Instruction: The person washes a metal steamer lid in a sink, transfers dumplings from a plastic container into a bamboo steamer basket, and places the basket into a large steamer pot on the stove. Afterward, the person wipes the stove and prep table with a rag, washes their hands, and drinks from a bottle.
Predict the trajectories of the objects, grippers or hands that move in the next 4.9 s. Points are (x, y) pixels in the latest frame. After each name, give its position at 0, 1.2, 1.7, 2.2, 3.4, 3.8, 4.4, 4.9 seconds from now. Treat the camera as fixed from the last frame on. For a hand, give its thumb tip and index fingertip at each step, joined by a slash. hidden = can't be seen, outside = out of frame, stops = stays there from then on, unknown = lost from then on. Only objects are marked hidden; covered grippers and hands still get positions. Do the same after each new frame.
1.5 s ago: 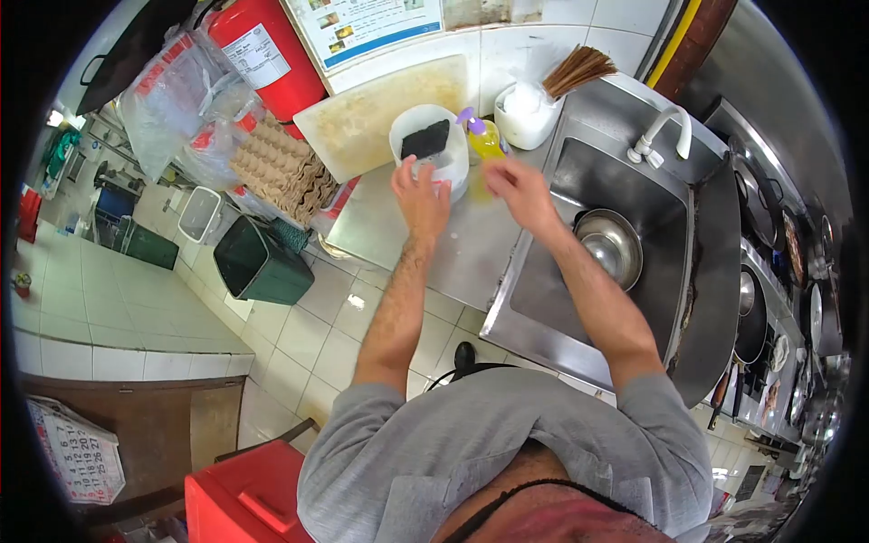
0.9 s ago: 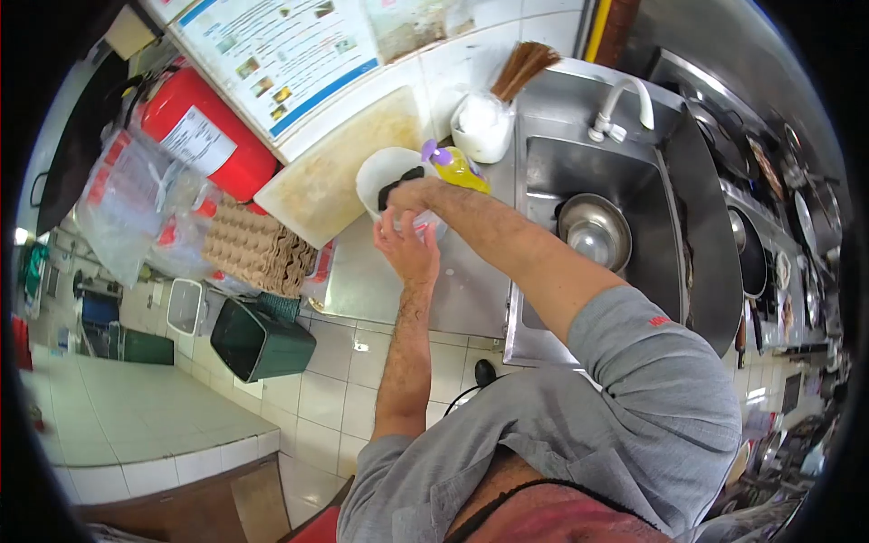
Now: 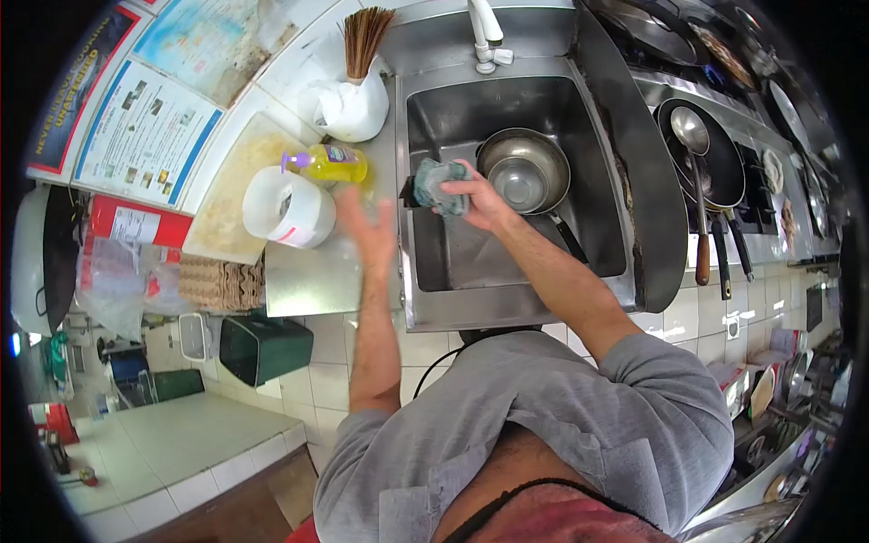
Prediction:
dark scouring pad and green sponge bunch: (437, 187) (283, 203) (283, 203) (283, 203) (283, 203) hidden hidden hidden
small steel bowl: (516, 183) (516, 183) (511, 178) (510, 172) (523, 138) (642, 88) stops
left hand: (388, 203)/(354, 187) (346, 225)/(327, 209) (428, 199)/(399, 176) (417, 192)/(390, 173) (425, 215)/(406, 185) (426, 216)/(408, 181) (505, 120)/(496, 92) (516, 69)/(510, 66)
right hand: (444, 187)/(444, 167) (498, 209)/(497, 205) (528, 198)/(525, 199) (538, 184)/(546, 168) (514, 128)/(526, 115) (500, 48)/(503, 53) (492, 60)/(502, 51) (501, 70)/(514, 56)

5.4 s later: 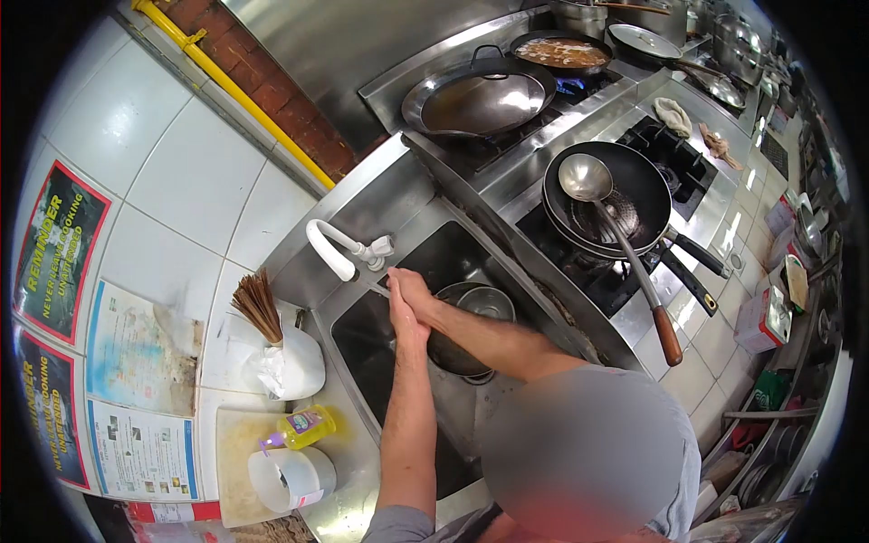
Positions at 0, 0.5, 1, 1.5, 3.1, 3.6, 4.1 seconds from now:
left hand: (387, 280)/(400, 274) (386, 279)/(386, 282) (391, 284)/(383, 278) (435, 406)/(439, 408) (553, 460)/(551, 446) (675, 446)/(675, 452) (625, 433)/(625, 433)
right hand: (391, 270)/(387, 282) (388, 298)/(379, 292) (385, 287)/(378, 291) (380, 247)/(386, 232) (654, 515)/(653, 516) (714, 491)/(714, 483) (685, 519)/(682, 521)

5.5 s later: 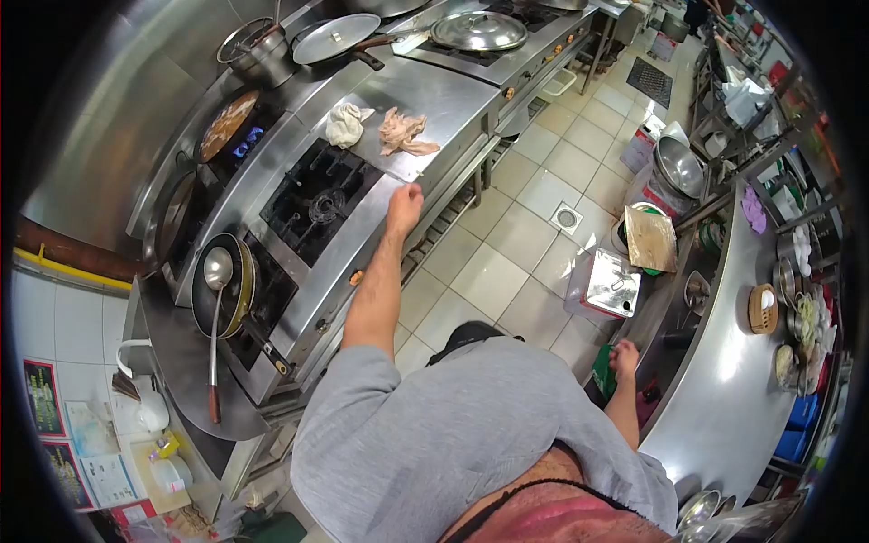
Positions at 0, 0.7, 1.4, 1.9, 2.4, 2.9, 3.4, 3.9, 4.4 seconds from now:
purple rag: (755, 209) (755, 209) (755, 209) (755, 209) (755, 209) (758, 214) (751, 253) (737, 369) (727, 361)
left hand: (418, 196)/(416, 191) (429, 150)/(431, 134) (506, 153)/(508, 138) (666, 254)/(672, 245) (744, 256)/(749, 247) (752, 221)/(757, 212) (742, 266)/(745, 257) (717, 366)/(726, 370) (736, 288)/(740, 284)
right hand: (617, 347)/(617, 341) (579, 370)/(574, 372) (643, 355)/(649, 349) (698, 387)/(716, 391) (703, 392)/(716, 400) (713, 393)/(721, 404) (721, 390)/(729, 401) (735, 379)/(741, 389) (721, 373)/(727, 371)

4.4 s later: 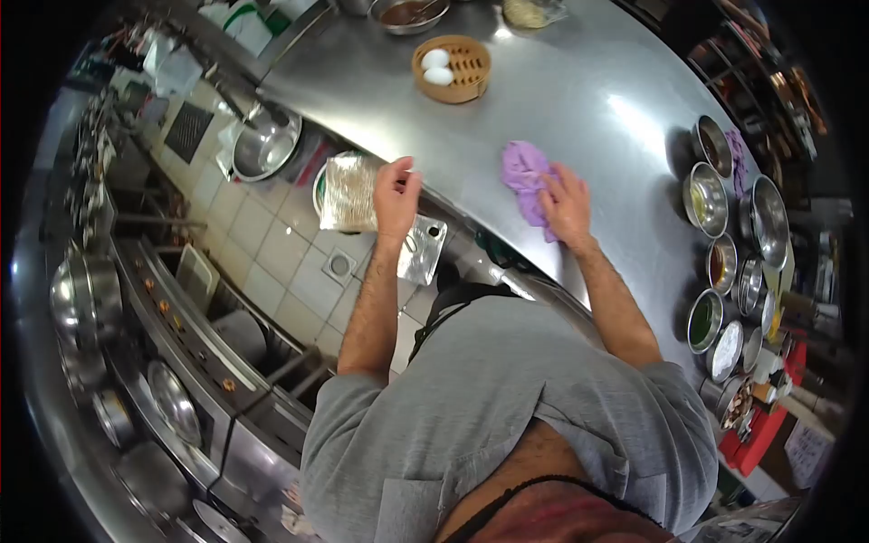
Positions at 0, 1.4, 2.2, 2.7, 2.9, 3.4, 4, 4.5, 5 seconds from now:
purple rag: (528, 181) (549, 205) (553, 208) (551, 210) (552, 212) hidden hidden hidden hidden
black metal drinking bottle: hidden hidden (417, 232) (324, 203) (357, 226) outside hidden hidden hidden
left hand: (417, 176)/(410, 163) (490, 208)/(483, 190) (434, 241)/(407, 221) (380, 220)/(302, 184) (427, 250)/(257, 169) unknown
right hand: (543, 194)/(542, 177) (562, 231)/(566, 212) (565, 234)/(571, 216) (563, 227)/(568, 210) (564, 227)/(570, 209) (566, 228)/(572, 210) (571, 234)/(578, 217) stops

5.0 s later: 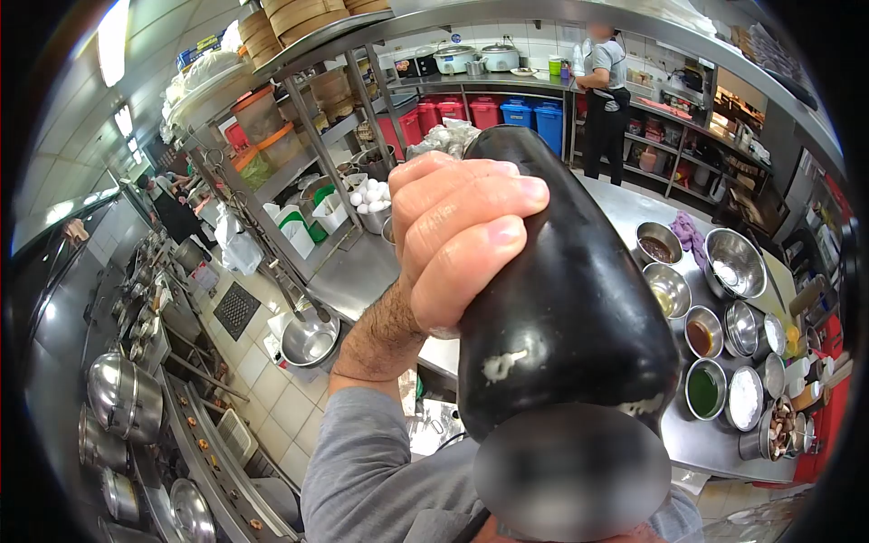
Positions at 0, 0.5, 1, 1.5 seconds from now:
black metal drinking bottle: (563, 310) (582, 318) hidden hidden
left hand: (562, 254)/(515, 231) (591, 238)/(532, 224) unknown

